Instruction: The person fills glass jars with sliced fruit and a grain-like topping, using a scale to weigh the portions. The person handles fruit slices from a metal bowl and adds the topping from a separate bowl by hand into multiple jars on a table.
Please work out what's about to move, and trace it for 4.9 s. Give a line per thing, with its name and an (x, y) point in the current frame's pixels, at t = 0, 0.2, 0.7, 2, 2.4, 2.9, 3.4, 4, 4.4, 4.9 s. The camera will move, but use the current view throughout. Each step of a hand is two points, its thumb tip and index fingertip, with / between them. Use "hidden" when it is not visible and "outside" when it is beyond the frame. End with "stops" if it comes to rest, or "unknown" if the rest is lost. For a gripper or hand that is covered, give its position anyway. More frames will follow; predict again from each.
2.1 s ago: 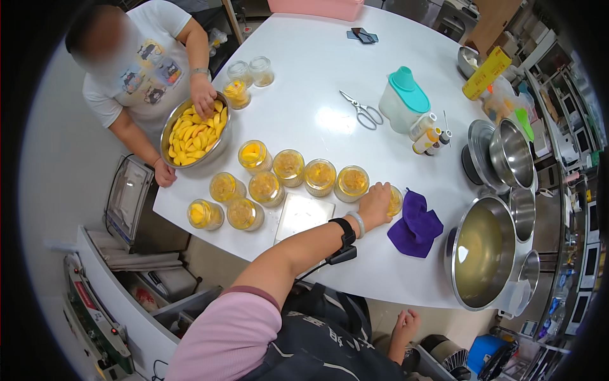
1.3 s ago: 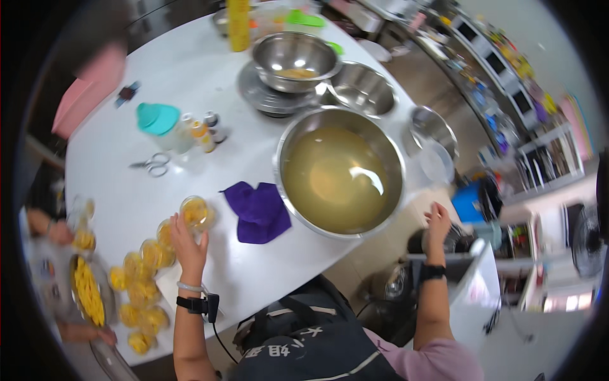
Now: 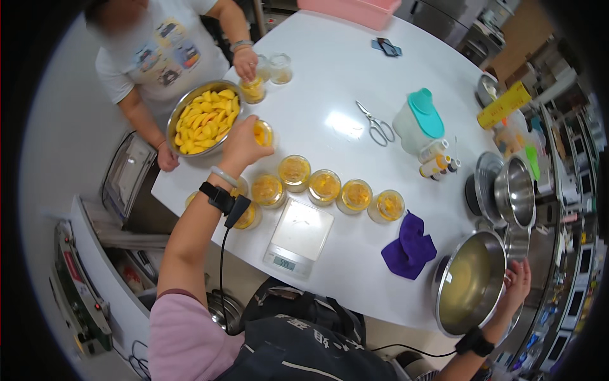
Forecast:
glass jar of fruit slices: (260, 135) (280, 154) (301, 248) (308, 233) (303, 233) stops
steel bowl of grain-like topping: (516, 192) (516, 192) (512, 185) (364, 280) stops
handful of grain-like topping: hidden hidden hidden hidden hidden (347, 290) (378, 285) (373, 291) (370, 291) (377, 292)
left hand: (270, 151)/(257, 122) (284, 170)/(272, 130) (308, 264)/(289, 227) (305, 249)/(315, 214) (275, 246)/(272, 205) (262, 245)/(262, 217) (278, 244)/(279, 209) (274, 273)/(275, 266) (290, 291)/(283, 279) (270, 241)/(264, 240)
right hand: (521, 266)/(521, 260) (540, 238)/(526, 240) (514, 212)/(509, 212) (354, 319)/(346, 325) (362, 264)/(379, 251) (329, 282)/(337, 280) (387, 270)/(382, 275) (388, 278)/(387, 274) (387, 280)/(386, 275) (394, 276)/(391, 280)

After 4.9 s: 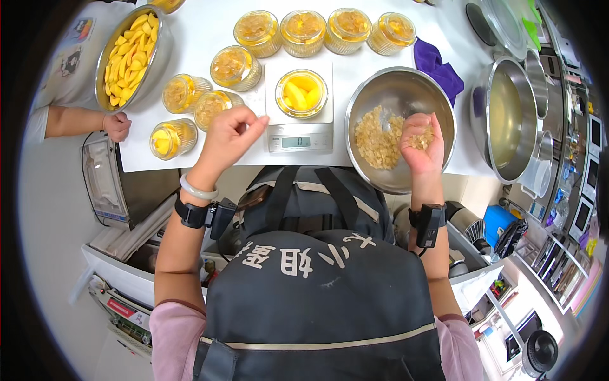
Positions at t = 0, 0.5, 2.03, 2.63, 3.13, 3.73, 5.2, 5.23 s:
yellow fruit slice: hidden hidden hidden (128, 71) (127, 83) (295, 88) (303, 92) (303, 92)
handful of grain-like topping: (422, 139) (406, 129) hidden hidden hidden hidden hidden hidden
left hand: (265, 127)/(256, 129) (299, 116)/(283, 81) (141, 76)/(139, 65) (133, 80)/(125, 78) (127, 87)/(126, 89) (292, 94)/(300, 79) (292, 121)/(304, 103) (293, 122)/(304, 104)
right hand: (433, 114)/(433, 120) (411, 105)/(407, 111) (392, 137)/(395, 129) (389, 137)/(391, 130) (390, 142)/(393, 134) (383, 130)/(386, 131) (367, 148)/(378, 116) (366, 150)/(375, 118)

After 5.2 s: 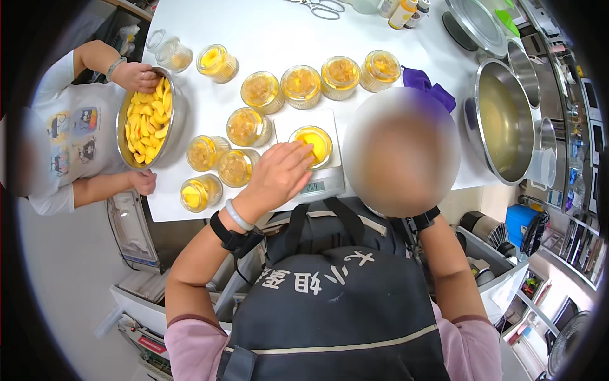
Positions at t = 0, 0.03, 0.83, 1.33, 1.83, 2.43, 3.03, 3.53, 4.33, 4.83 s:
handful of grain-like topping: hidden hidden hidden (422, 165) (418, 163) (420, 163) (397, 148) (331, 132) (307, 146) (307, 147)
left hand: (305, 171)/(312, 154) (305, 172)/(312, 155) (313, 209)/(312, 203) (325, 224)/(319, 215) (322, 214)/(329, 200) (326, 208)/(338, 183) (293, 187)/(284, 187) (327, 167)/(299, 124) (321, 166)/(297, 125) (287, 143)/(286, 131)
right hand: (377, 181)/(382, 150) (376, 183)/(380, 152) (397, 155)/(395, 156) (431, 142)/(430, 142) (430, 142)/(429, 143) (432, 143)/(428, 144) (406, 117)/(406, 124) (343, 102)/(332, 111) (401, 98)/(405, 129) (410, 152)/(404, 155)

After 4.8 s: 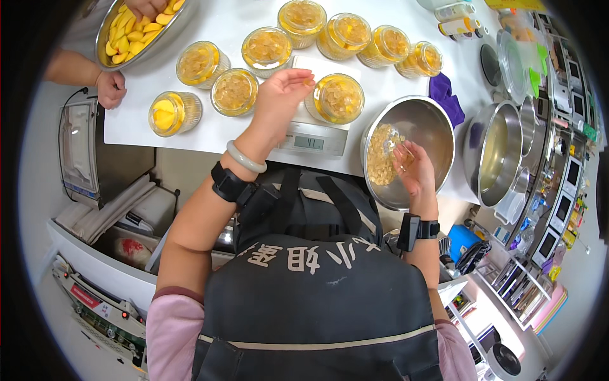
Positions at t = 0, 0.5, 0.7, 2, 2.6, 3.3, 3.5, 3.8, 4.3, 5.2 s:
glass jar of fruit slices: (336, 99) (336, 99) (336, 99) (338, 99) (340, 99) (340, 99) (345, 99) (344, 98) outside (241, 13)
handful of grain-like topping: (339, 98) (339, 98) (339, 98) (339, 96) (340, 96) (340, 96) (347, 96) (351, 98) outside (242, 8)
left hand: (308, 85)/(310, 73) (406, 156)/(422, 142) (386, 114)/(398, 90) (338, 128)/(338, 69) (333, 124)/(332, 54) (344, 130)/(352, 60) (345, 126)/(356, 63) (341, 122)/(354, 63) (254, 2)/outside (239, 19)/outside
right hand: (413, 144)/(407, 144) (426, 130)/(407, 123) (427, 133)/(414, 128) (354, 114)/(358, 94) (349, 107)/(356, 98) (347, 108)/(351, 97) (348, 107)/(350, 96) (378, 106)/(378, 99) (378, 143)/(394, 120) (359, 165)/(371, 154)

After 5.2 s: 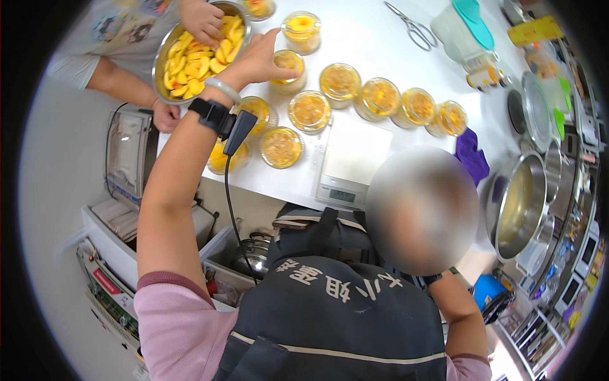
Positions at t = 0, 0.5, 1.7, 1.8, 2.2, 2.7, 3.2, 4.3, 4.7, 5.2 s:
glass jar of fruit slices: (226, 155) (229, 155) (369, 161) (368, 159) (368, 159) (368, 159) (368, 159) (370, 160) (371, 161) (367, 164)
handful of grain-like topping: hidden hidden (438, 212) (440, 214) (444, 212) (444, 217) (450, 217) (399, 159) (402, 163) (408, 167)
left hand: (286, 76)/(273, 33) (238, 169)/(216, 135) (367, 183)/(380, 139) (365, 187)/(375, 135) (339, 207)/(335, 195) (337, 228)/(337, 223) (338, 230)/(342, 221) (368, 182)/(366, 140) (371, 184)/(371, 138) (364, 188)/(360, 140)
right hand: (387, 216)/(400, 206) (407, 202)/(405, 205) (448, 199)/(450, 192) (451, 198)/(453, 192) (456, 191)/(455, 198) (459, 192)/(458, 201) (465, 193)/(465, 202) (422, 135)/(409, 142) (421, 141)/(405, 154) (433, 138)/(421, 162)

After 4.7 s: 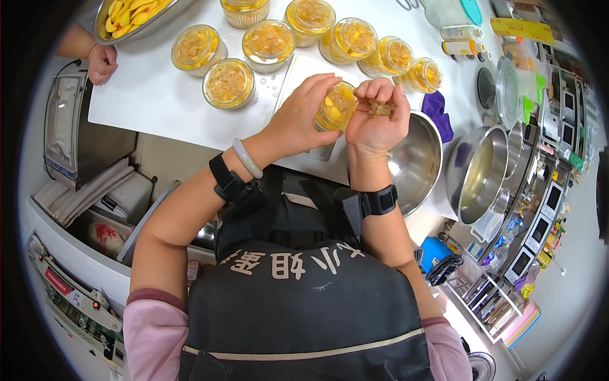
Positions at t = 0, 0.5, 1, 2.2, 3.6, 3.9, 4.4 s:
handful of grain-like topping: (380, 108) (386, 113) hidden hidden (367, 109) (337, 103) (337, 103)
left hand: (335, 132)/(341, 78) (328, 135)/(329, 78) (300, 138)/(299, 84) (284, 134)/(284, 99) (282, 128)/(284, 97) (277, 130)/(278, 98) (285, 128)/(288, 95)
right hand: (404, 87)/(384, 98) (416, 86)/(400, 110) (422, 89)/(411, 114) (407, 84)/(393, 106) (409, 87)/(392, 106) (403, 87)/(383, 108) (431, 105)/(427, 130)

